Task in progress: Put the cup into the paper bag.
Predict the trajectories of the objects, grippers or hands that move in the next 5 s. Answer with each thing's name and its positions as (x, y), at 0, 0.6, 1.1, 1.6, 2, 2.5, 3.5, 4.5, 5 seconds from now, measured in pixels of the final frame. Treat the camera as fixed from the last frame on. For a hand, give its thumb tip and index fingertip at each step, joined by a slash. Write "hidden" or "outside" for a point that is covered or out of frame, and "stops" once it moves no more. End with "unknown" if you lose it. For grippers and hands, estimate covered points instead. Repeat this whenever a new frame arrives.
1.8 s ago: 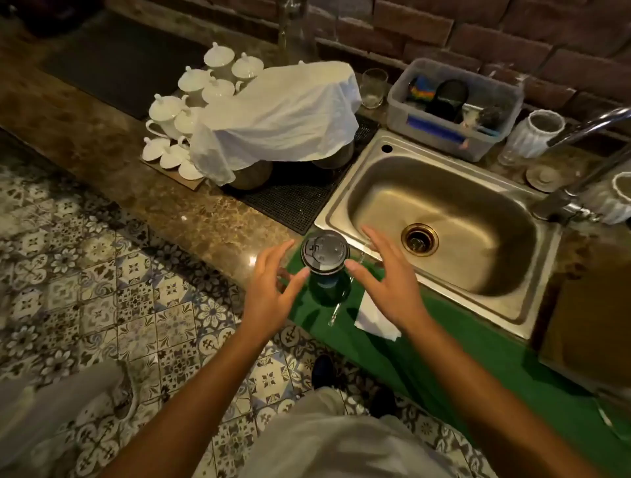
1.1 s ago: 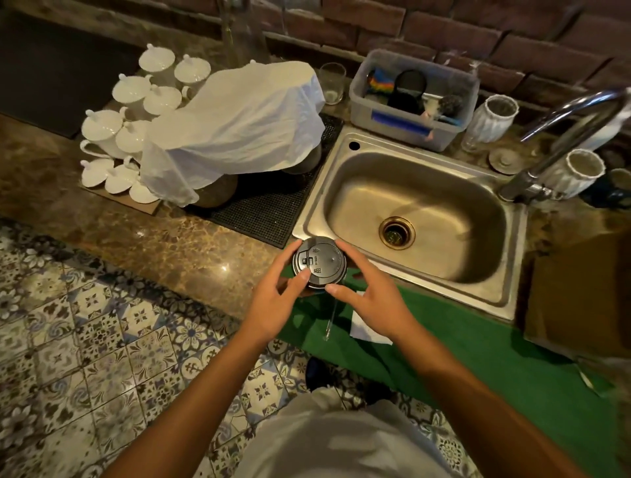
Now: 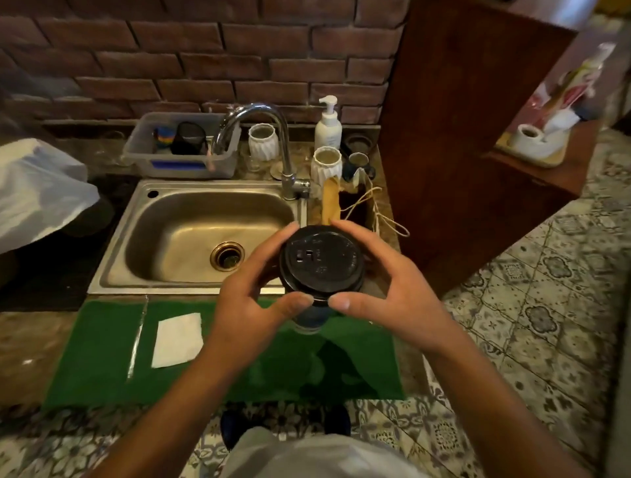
blue cup with black lid: (319, 271) (371, 237) (432, 170) (414, 161) (375, 199) (358, 218) (342, 226) (340, 208) hidden
brown paper bag with handles: (350, 207) (350, 207) (356, 239) (356, 239) (352, 249) (343, 248) (341, 250) stops
left hand: (312, 294)/(298, 219) (331, 209)/(333, 180) (358, 226)/(330, 181) (330, 220)/(321, 199) (327, 226)/(318, 200) (320, 226)/(314, 190) (319, 229)/(316, 191) (308, 229)/(281, 202) (165, 300)/(142, 278)
right hand: (328, 304)/(331, 223) (396, 239)/(396, 180) (462, 163)/(475, 122) (436, 164)/(447, 124) (364, 218)/(385, 168) (347, 236)/(364, 195) (338, 237)/(343, 204) (310, 214)/(314, 189) (189, 286)/(194, 258)

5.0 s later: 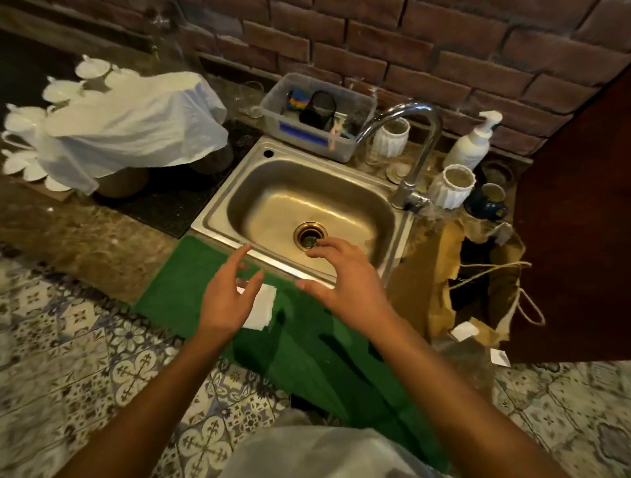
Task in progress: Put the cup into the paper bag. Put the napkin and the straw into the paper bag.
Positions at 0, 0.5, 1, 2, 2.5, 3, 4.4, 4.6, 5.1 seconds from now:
white paper napkin: (260, 306) (260, 306) (246, 304) (358, 269) (432, 275) (539, 289) (492, 305) (500, 282) (474, 268)
straw in clear wrapper: (222, 284) (222, 284) (213, 276) (326, 202) (397, 194) (431, 221) (416, 242) stops
brown paper bag with handles: (463, 291) (463, 291) (463, 291) (463, 291) (463, 291) (463, 291) (450, 308) (452, 307) (446, 307)
left hand: (260, 273)/(247, 244) (217, 290)/(200, 263) (215, 295)/(210, 271) (336, 252)/(342, 245) (399, 249)/(406, 220) (434, 255)/(443, 227) (426, 278)/(426, 235) (432, 280)/(433, 237) (431, 284)/(430, 240)
right hand: (296, 280)/(306, 250) (249, 300)/(262, 271) (259, 300)/(264, 299) (368, 266)/(389, 216) (451, 273)/(470, 234) (564, 294)/(582, 260) (508, 295)/(504, 262) (508, 271)/(509, 240) (484, 257)/(510, 216)

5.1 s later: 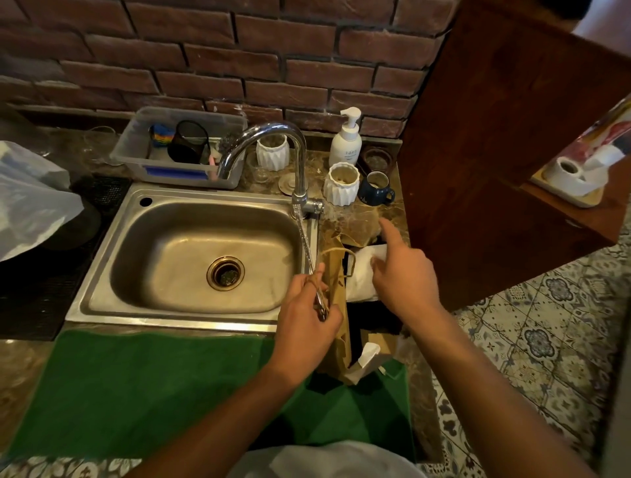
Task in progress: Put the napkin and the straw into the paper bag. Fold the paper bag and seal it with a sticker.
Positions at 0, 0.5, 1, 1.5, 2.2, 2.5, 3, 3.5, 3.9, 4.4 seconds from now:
straw in clear wrapper: (310, 264) (313, 262) (319, 252) (437, 188) (374, 308) hidden hidden hidden hidden hidden
brown paper bag with handles: (357, 315) (361, 315) (362, 318) (362, 312) (365, 315) (367, 314) (363, 319) (353, 329) (346, 325) (344, 333)
left hand: (334, 301)/(320, 258) (337, 300)/(323, 256) (339, 305)/(329, 260) (336, 309)/(313, 251) (335, 312)/(310, 258) (337, 310)/(313, 256) (322, 301)/(318, 256) (320, 286)/(334, 258) (322, 272)/(341, 252) (344, 301)/(334, 265)
right hand: (373, 257)/(382, 212) (384, 246)/(401, 209) (311, 208)/(319, 221) (465, 154)/(448, 166) (366, 301)/(368, 296) (369, 296)/(369, 287) (423, 287)/(427, 258) (401, 321)/(393, 308) (395, 328)/(393, 324) (392, 314)/(398, 308)

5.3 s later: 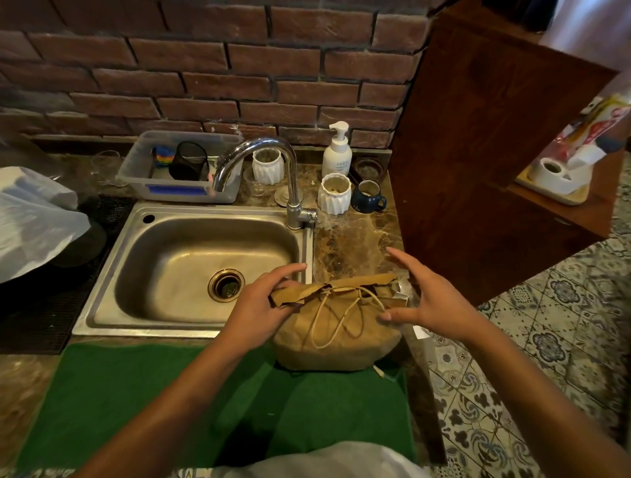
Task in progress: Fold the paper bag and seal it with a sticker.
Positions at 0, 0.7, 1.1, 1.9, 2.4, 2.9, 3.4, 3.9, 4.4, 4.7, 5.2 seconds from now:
brown paper bag with handles: (337, 323) (336, 325) (338, 321) (338, 327) (336, 333) (335, 336) (337, 332) (337, 329) (335, 328) (340, 329) (340, 322)
left hand: (303, 308)/(304, 266) (298, 304)/(292, 254) (287, 299)/(295, 262) (310, 307)/(313, 303) (310, 309)/(308, 311) (320, 299)/(317, 303) (333, 301)/(320, 301) (334, 299)/(325, 307) (326, 292)/(319, 299) (310, 291)/(309, 294) (308, 288)/(307, 301)
right hand: (378, 318)/(386, 247) (386, 306)/(385, 298) (387, 292)/(382, 285) (385, 299)/(385, 290) (354, 297)/(351, 290) (338, 306)/(340, 299) (339, 302)/(344, 304) (339, 295)/(345, 297) (352, 295)/(357, 297) (359, 291)/(362, 292) (379, 283)/(379, 285)

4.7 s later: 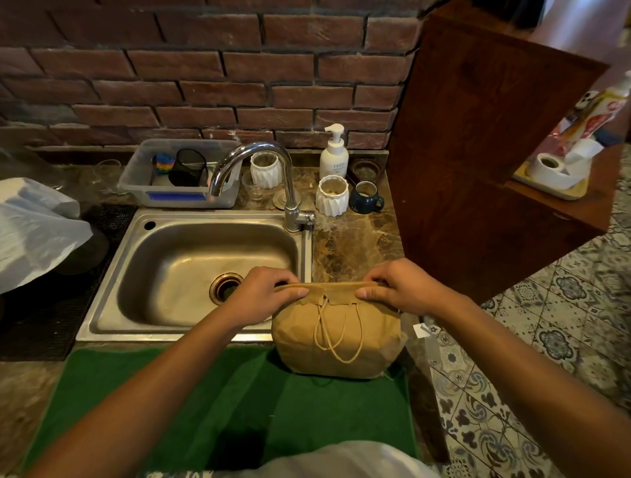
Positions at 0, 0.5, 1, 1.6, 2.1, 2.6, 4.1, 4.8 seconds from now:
small white sticker: (421, 330) (421, 330) (421, 330) (422, 330) (425, 303) (342, 284) (336, 292) (338, 297)
left hand: (306, 291)/(305, 295) (305, 289)/(304, 302) (310, 281)/(307, 292) stops
right hand: (355, 290)/(359, 292) (375, 282)/(375, 285) (420, 283)/(423, 287) (426, 328)/(428, 331) (433, 301)/(433, 304) (339, 281)/(343, 277) (333, 294)/(331, 267) (332, 287)/(336, 296)

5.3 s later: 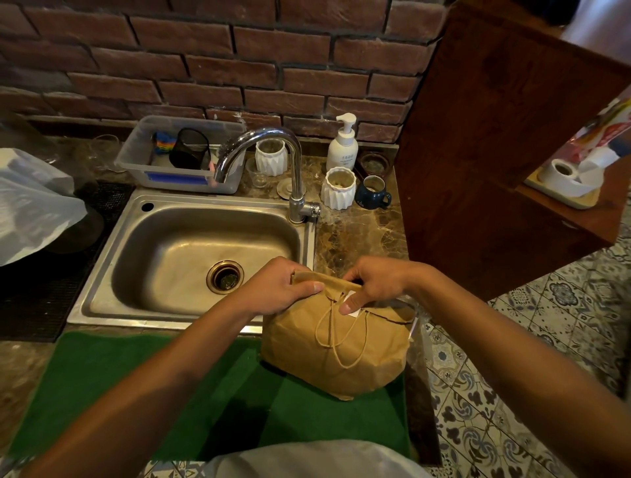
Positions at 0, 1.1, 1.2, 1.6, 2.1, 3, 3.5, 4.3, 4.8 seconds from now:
brown paper bag with handles: (336, 337) (335, 337) (335, 339) (336, 339) (333, 338) (336, 332) (331, 334) (324, 329) (369, 339)
small white sticker: (351, 304) (348, 307) (348, 308) (350, 310) (345, 298) (351, 298) (345, 299) (337, 288) (378, 297)
left hand: (323, 284)/(318, 294) (319, 286)/(317, 294) (320, 287)/(316, 296) (323, 285)/(315, 296) (316, 277)/(315, 283) (322, 277)/(318, 286) (316, 275)/(315, 283) (305, 272)/(299, 284) (341, 282)/(340, 291)
right hand: (339, 310)/(342, 305) (356, 320)/(348, 308) (356, 320)/(348, 310) (335, 313)/(338, 306) (335, 303)/(340, 302) (343, 312)/(343, 301) (335, 293)/(340, 295) (360, 278)/(365, 288) (431, 298)/(422, 294)

